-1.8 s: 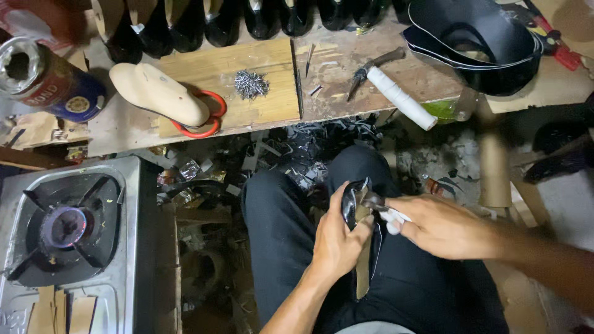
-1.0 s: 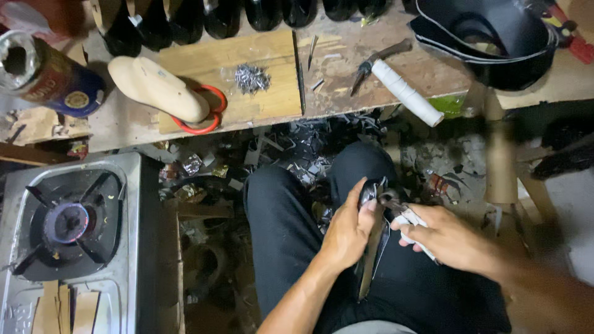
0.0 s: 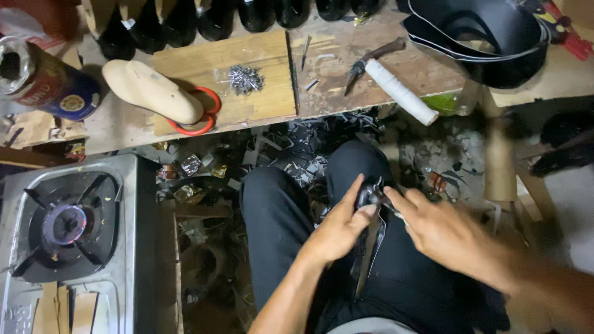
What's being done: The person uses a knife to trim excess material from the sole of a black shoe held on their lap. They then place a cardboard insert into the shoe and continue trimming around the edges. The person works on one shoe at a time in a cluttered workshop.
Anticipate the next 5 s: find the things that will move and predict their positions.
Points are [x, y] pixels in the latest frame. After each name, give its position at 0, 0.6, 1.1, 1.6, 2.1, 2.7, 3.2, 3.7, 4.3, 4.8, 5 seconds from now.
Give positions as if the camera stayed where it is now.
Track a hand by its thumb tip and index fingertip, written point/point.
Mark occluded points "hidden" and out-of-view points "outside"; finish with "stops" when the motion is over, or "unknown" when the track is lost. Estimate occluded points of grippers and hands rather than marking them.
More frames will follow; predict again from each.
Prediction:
black shoe on a last with tan insole: [368, 239] [370, 241] [371, 243] [369, 241] [365, 246] [359, 254] [361, 263] [359, 265] [356, 255] [351, 253] [345, 252]
pincers with white-wrapped handles: [392, 208] [394, 207] [394, 214] [384, 225] [379, 231] [374, 243] [385, 251] [385, 251] [382, 245] [372, 247] [383, 266]
left hand: [371, 210]/[361, 178] [363, 198]/[357, 179] [363, 202]/[354, 183] [355, 207]/[350, 184] [352, 210]/[352, 190] [348, 229]/[343, 195] [346, 241]/[338, 207] [348, 248]/[341, 208] [347, 217]/[353, 200] [339, 215]/[345, 199] [330, 214]/[332, 194]
right hand: [412, 225]/[396, 193] [410, 221]/[389, 185] [397, 225]/[384, 192] [387, 233]/[380, 195] [381, 244]/[376, 205] [379, 256]/[377, 220] [384, 267]/[377, 248] [384, 263]/[378, 244] [379, 253]/[377, 243] [373, 254]/[364, 234] [387, 277]/[376, 251]

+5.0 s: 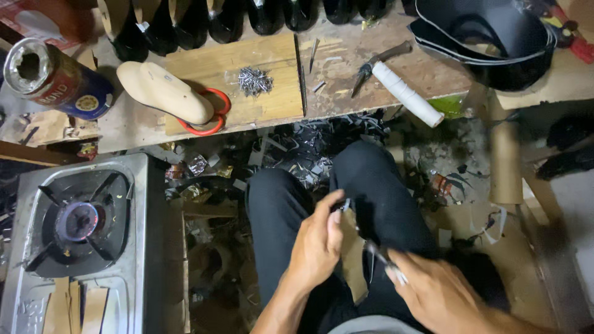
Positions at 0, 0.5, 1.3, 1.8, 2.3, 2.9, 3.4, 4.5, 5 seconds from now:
black shoe on a last with tan insole: [353, 250] [347, 236] [346, 240] [344, 239] [344, 235] [346, 242] [343, 237] [335, 242] [336, 238]
pincers with white-wrapped handles: [390, 265] [397, 297] [397, 297] [397, 297] [397, 297] [397, 297] [397, 297] [397, 297] [408, 263]
hammer with white-wrapped handle: [398, 87] [398, 87] [375, 197] [408, 213] [419, 243] [376, 204] [423, 190] [407, 91] [407, 91]
left hand: [338, 214]/[340, 193] [332, 178]/[344, 171] [306, 174]/[342, 173] [301, 172]/[345, 171] [296, 172]/[343, 169] [294, 173]/[343, 167] [296, 173]/[340, 168] [315, 188]/[319, 187] [330, 209]/[324, 184]
right hand: [393, 276]/[382, 251] [390, 116]/[403, 88] [376, 224]/[380, 203] [386, 233]/[386, 218] [366, 231]/[364, 216] [377, 228]/[379, 214] [394, 212]/[392, 181] [383, 269]/[375, 250] [414, 258]/[407, 247]

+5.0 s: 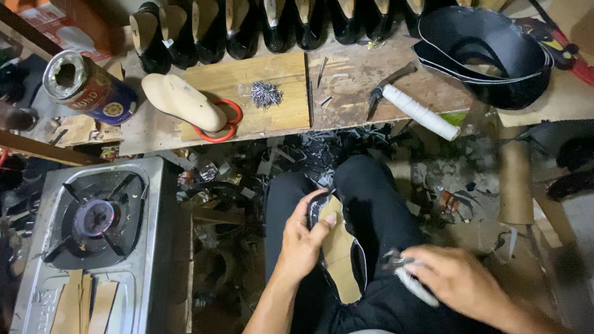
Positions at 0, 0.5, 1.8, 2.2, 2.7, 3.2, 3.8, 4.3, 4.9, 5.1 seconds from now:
black shoe on a last with tan insole: [338, 247] [353, 267] [390, 255] [382, 255] [370, 248] [367, 246] [332, 221] [321, 228] [334, 246] [331, 241]
pincers with white-wrapped handles: [408, 276] [432, 267] [437, 254] [427, 254] [411, 259] [404, 254] [349, 212] [339, 247] [369, 262] [349, 246]
left hand: [332, 218]/[328, 194] [356, 248]/[350, 216] [399, 267]/[384, 226] [392, 268]/[377, 226] [381, 255]/[363, 218] [380, 257]/[360, 220] [303, 210]/[311, 175] [302, 217]/[315, 199] [332, 251]/[325, 214] [335, 244]/[325, 205]
right hand: [415, 272]/[409, 261] [468, 259]/[389, 236] [454, 261]/[429, 244] [441, 273]/[410, 231] [407, 264]/[398, 231] [411, 261]/[388, 222] [380, 225]/[350, 181] [347, 247]/[337, 206] [382, 263]/[357, 243] [401, 242]/[352, 210]

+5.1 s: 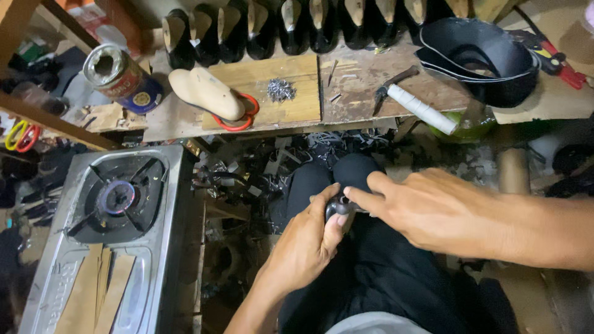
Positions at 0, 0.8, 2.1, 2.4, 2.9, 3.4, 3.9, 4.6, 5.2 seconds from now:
black shoe on a last with tan insole: [340, 213] [337, 216] [329, 225] [329, 229] [336, 226] [334, 218] [340, 218] [336, 224] [338, 223]
pincers with white-wrapped handles: [357, 208] [361, 232] [359, 246] [363, 246] [367, 230] [358, 221] [359, 224] [352, 239] [349, 247]
left hand: [343, 214]/[335, 183] [322, 206]/[329, 189] [324, 222]/[327, 199] [327, 235]/[328, 207] [331, 228]/[332, 200] [328, 227]/[332, 194] [331, 211]/[330, 191] [322, 221]/[324, 204] [319, 233]/[321, 217]
right hand: [402, 217]/[358, 190] [359, 248]/[353, 226] [362, 257]/[350, 260] [373, 253]/[358, 263] [378, 243]/[360, 236] [378, 229]/[350, 196] [382, 240]/[355, 204] [363, 252]/[351, 214] [351, 258]/[343, 218]

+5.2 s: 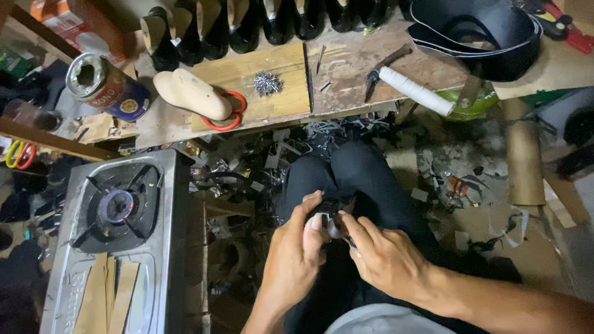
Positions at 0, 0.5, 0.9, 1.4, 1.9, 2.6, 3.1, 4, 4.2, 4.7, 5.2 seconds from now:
black shoe on a last with tan insole: [334, 215] [335, 215] [335, 220] [328, 227] stops
pincers with white-wrapped handles: [347, 239] [350, 246] [354, 259] [350, 270] [349, 267] [349, 259] [339, 264] [343, 272] [342, 268] [350, 278] [342, 268]
left hand: [314, 228]/[317, 210] [319, 233]/[319, 213] [328, 238]/[321, 216] [304, 238]/[306, 219] [309, 247]/[309, 224] [313, 239]/[312, 222] [305, 244]/[307, 227] [304, 248]/[306, 230] [308, 250]/[309, 236] [313, 259]/[310, 235] [305, 245]/[305, 229]
right hand: [349, 250]/[339, 210] [353, 256]/[345, 218] [366, 279]/[354, 232] [348, 279]/[342, 283] [356, 274]/[338, 282] [349, 269]/[336, 239] [338, 272]/[333, 252] [337, 278]/[344, 278] [340, 275]/[343, 267] [347, 281]/[343, 291] [337, 277]/[348, 281]

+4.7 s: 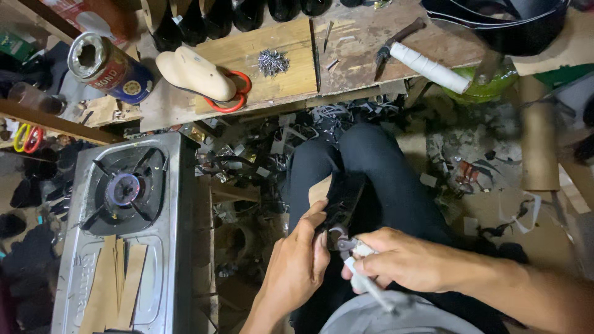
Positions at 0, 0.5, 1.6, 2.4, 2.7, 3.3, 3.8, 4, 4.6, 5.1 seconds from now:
black shoe on a last with tan insole: [338, 210] [335, 209] [323, 198] [349, 205] [346, 205] [350, 208] [351, 210] [353, 214] [352, 212] [352, 209]
pincers with white-wrapped handles: [360, 260] [352, 249] [321, 228] [368, 256] stops
hammer with white-wrapped handle: [419, 63] [419, 63] [419, 63] [413, 55] [434, 87] [482, 192] [461, 198] [388, 191] [425, 145] [466, 120]
left hand: [321, 240]/[319, 217] [314, 226]/[314, 210] [284, 210]/[295, 203] [321, 137]/[345, 154] [329, 134]/[348, 153] [337, 139]/[353, 157] [338, 141]/[354, 157] [339, 141]/[356, 161] [335, 141]/[353, 159] [333, 138]/[357, 158]
right hand: [357, 263]/[352, 273] [345, 259]/[357, 263] [320, 242]/[330, 242] [409, 64]/[422, 39] [416, 68]/[422, 45] [487, 198]/[463, 189] [399, 212]/[399, 198] [381, 202]/[382, 188] [406, 161]/[406, 149] [461, 143]/[452, 112]

